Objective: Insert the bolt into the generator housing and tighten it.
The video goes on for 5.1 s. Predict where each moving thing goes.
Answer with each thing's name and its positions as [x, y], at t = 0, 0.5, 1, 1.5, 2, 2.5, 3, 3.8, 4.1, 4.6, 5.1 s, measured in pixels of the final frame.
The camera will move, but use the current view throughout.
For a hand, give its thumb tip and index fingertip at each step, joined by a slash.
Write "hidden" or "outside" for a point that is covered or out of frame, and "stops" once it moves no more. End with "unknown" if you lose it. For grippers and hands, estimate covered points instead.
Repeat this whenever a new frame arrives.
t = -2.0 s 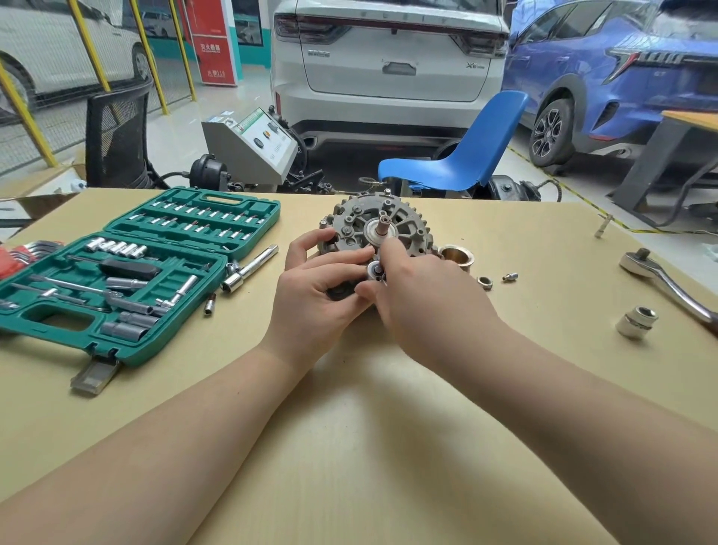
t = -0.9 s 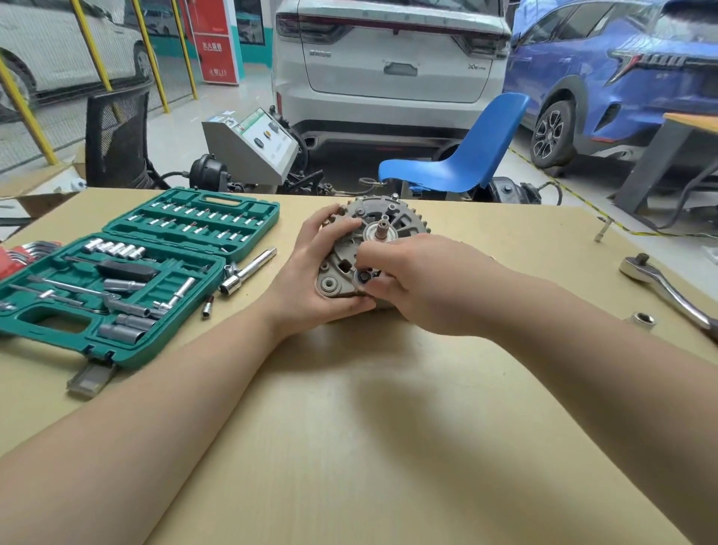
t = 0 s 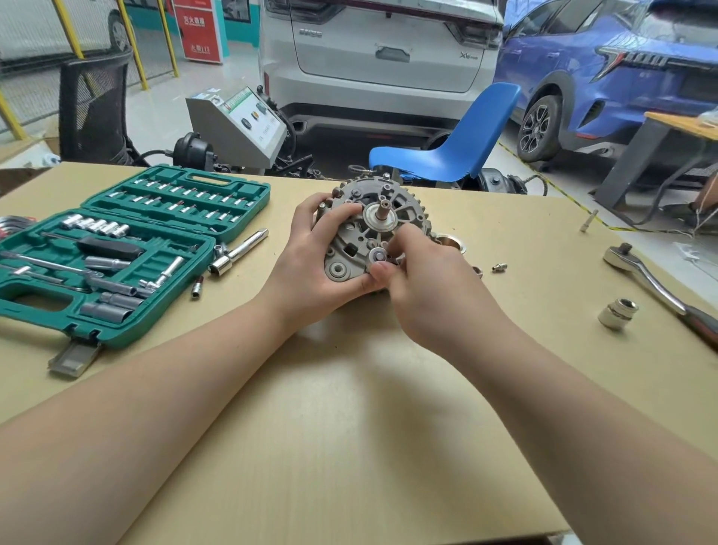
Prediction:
gray metal generator housing: [375, 231] [371, 233] [374, 233] [379, 236] [363, 236] [363, 237] [363, 236] [369, 243] [366, 244] [359, 250] [350, 273]
small ratchet wrench with dark green handle: [380, 256] [379, 255] [374, 256] [448, 190] [452, 263] [447, 254] [457, 256] [459, 247] [460, 249] [465, 248] [453, 248]
left hand: [383, 273]/[360, 212] [378, 278]/[361, 213] [377, 274]/[360, 213] [370, 277]/[362, 210] [340, 268]/[325, 193] [341, 267]/[326, 193] [336, 268]/[331, 191] [314, 183]/[312, 202] [370, 181]/[379, 184] [353, 176]/[359, 180] [292, 208]/[301, 199]
right hand: [375, 258]/[386, 257] [383, 261]/[374, 252] [374, 262]/[383, 251] [408, 214]/[436, 203] [421, 249]/[423, 248] [426, 257]/[419, 254] [430, 233]/[424, 224] [435, 231]/[431, 228] [434, 231]/[426, 229] [442, 229]/[436, 222] [429, 240]/[425, 247]

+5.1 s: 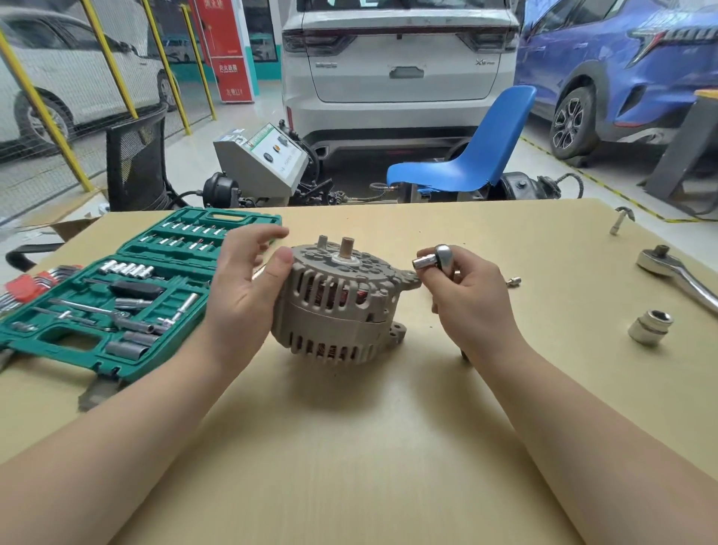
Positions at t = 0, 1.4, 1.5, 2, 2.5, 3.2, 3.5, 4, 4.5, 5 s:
gray metal generator housing: [339, 303] [356, 303] stops
small ratchet wrench with dark green handle: [448, 270] [327, 227] [320, 233] [317, 234] [317, 240] stops
left hand: [279, 246]/[289, 235] [321, 286]/[323, 257] [322, 284]/[324, 255] [319, 284]/[322, 255] [287, 259]/[317, 248] [319, 259]/[326, 252] [317, 258]/[330, 247] [320, 259]/[330, 250] [322, 266]/[320, 260] [319, 255]/[323, 254]
right hand: [422, 264]/[419, 271] [323, 224]/[324, 237] [317, 228]/[317, 241] [316, 231]/[316, 246] [313, 234]/[310, 245] [315, 236]/[310, 252] [319, 240]/[308, 248] [318, 239]/[309, 247] [317, 241]/[311, 242] [315, 241]/[326, 245]

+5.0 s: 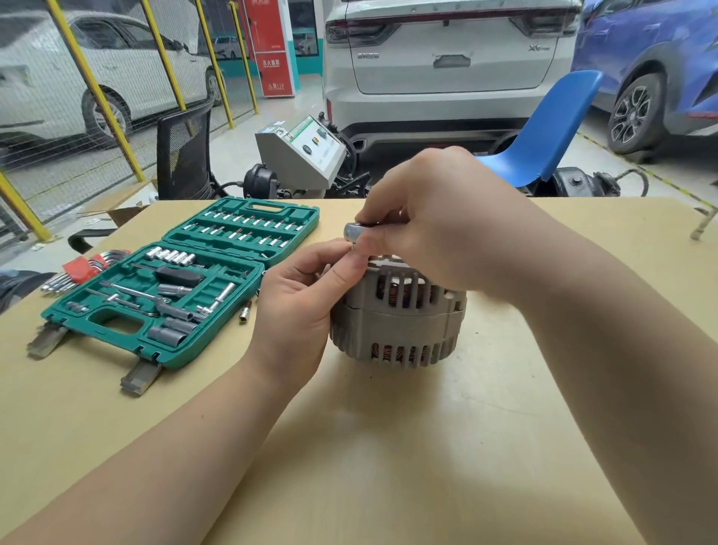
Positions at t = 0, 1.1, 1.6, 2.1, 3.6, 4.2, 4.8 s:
small ratchet wrench with dark green handle: [357, 233] [352, 231] [355, 230] [356, 230] [358, 233] [359, 234] [429, 237]
right hand: [359, 234]/[371, 239] [355, 228]/[370, 232] [352, 230]/[367, 226] [354, 225]/[370, 233] [369, 241]/[367, 233] [371, 236]/[369, 231] [431, 136]/[405, 138]

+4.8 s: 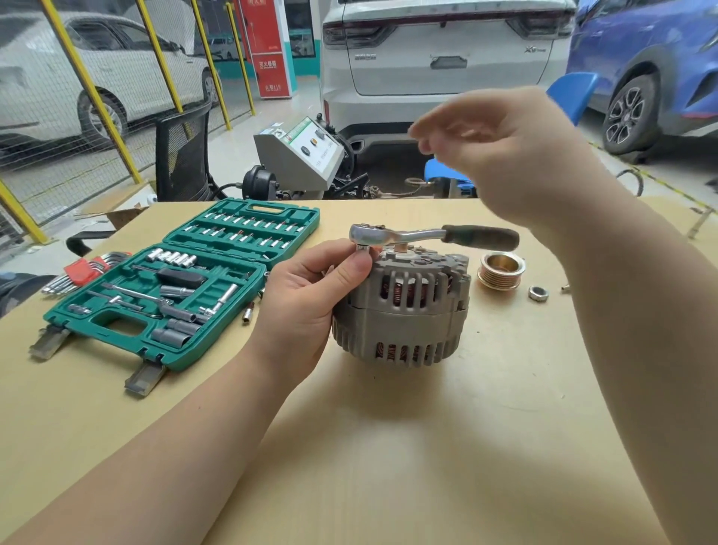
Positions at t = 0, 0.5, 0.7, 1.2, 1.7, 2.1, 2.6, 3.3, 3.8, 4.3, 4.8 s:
small ratchet wrench with dark green handle: [432, 236] [447, 241] [375, 271] [280, 254] [306, 206] [306, 217] [332, 246] [297, 200] [280, 229] [293, 252] [289, 221]
left hand: [362, 259]/[374, 248] [365, 249]/[374, 241] [371, 255]/[373, 264] [361, 263]/[369, 270] [363, 252]/[377, 249] [360, 250]/[376, 246] [360, 246]/[373, 243] [362, 251]/[372, 240] [360, 258]/[374, 253] [366, 263]/[378, 248] [371, 262]/[378, 256]
right hand: [434, 137]/[408, 139] [445, 205]/[417, 214] [381, 229]/[346, 245] [320, 236]/[314, 239] [322, 216]/[350, 228] [327, 225]/[353, 239] [364, 242]/[344, 240] [333, 226]/[341, 233] [332, 232]/[315, 235] [344, 240]/[321, 242] [327, 230]/[326, 239]

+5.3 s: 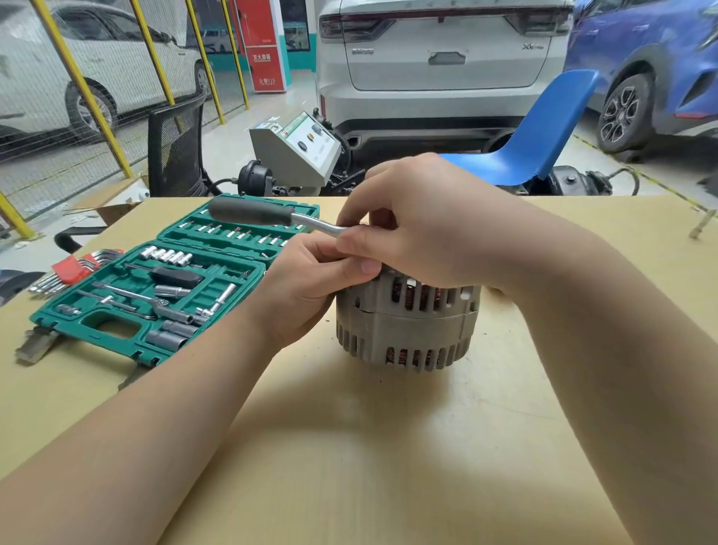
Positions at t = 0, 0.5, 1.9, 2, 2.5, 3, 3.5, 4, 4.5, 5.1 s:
small ratchet wrench with dark green handle: [295, 219] [295, 218] [295, 230] [300, 226] [292, 230] [292, 230] [333, 241] [290, 235] [294, 225] [288, 234]
left hand: [379, 264]/[386, 257] [379, 263]/[385, 262] [379, 266]/[383, 256] [379, 263]/[386, 253] [379, 266]/[383, 256] [377, 262]/[384, 257] [370, 252]/[379, 262] [369, 260]/[382, 252] [381, 269]/[384, 259] [377, 265]/[382, 253]
right hand: [334, 231]/[333, 236] [356, 235]/[339, 233] [329, 235]/[332, 242] [330, 233]/[334, 240] [331, 237]/[333, 246] [353, 242]/[337, 239] [373, 247]/[351, 244] [350, 244]/[334, 246] [339, 237]/[335, 244] [334, 240]/[325, 246]

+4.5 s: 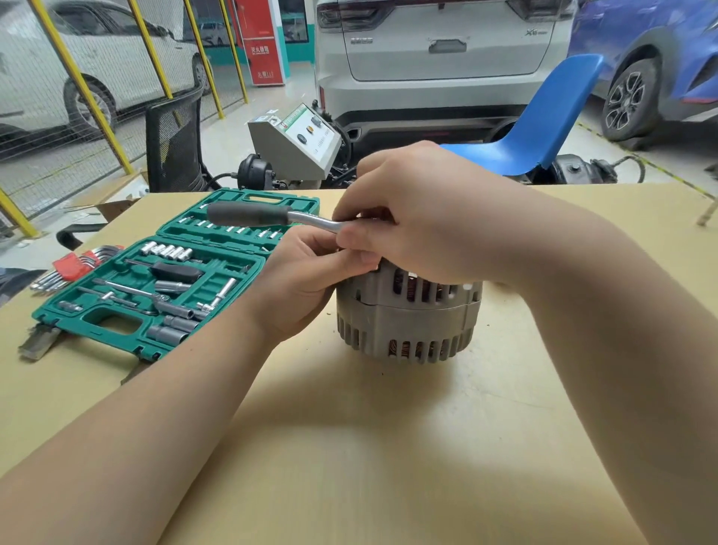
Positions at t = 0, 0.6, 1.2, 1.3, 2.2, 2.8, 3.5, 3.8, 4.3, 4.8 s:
small ratchet wrench with dark green handle: [292, 217] [285, 225] [292, 218] [285, 221] [347, 232] [390, 254] [319, 240] [286, 226] [286, 226] [281, 231]
left hand: [381, 261]/[384, 250] [377, 256]/[382, 244] [377, 252]/[383, 239] [378, 257]/[384, 242] [379, 247]/[384, 241] [375, 249]/[388, 241] [375, 248]/[387, 237] [377, 264]/[383, 243] [371, 259]/[383, 239] [378, 256]/[381, 233]
right hand: [338, 228]/[333, 236] [333, 231]/[324, 237] [320, 229]/[333, 241] [329, 233]/[322, 235] [358, 253]/[342, 242] [362, 258]/[342, 244] [354, 246]/[334, 238] [323, 233]/[323, 232] [312, 232]/[322, 232] [322, 245]/[312, 234]

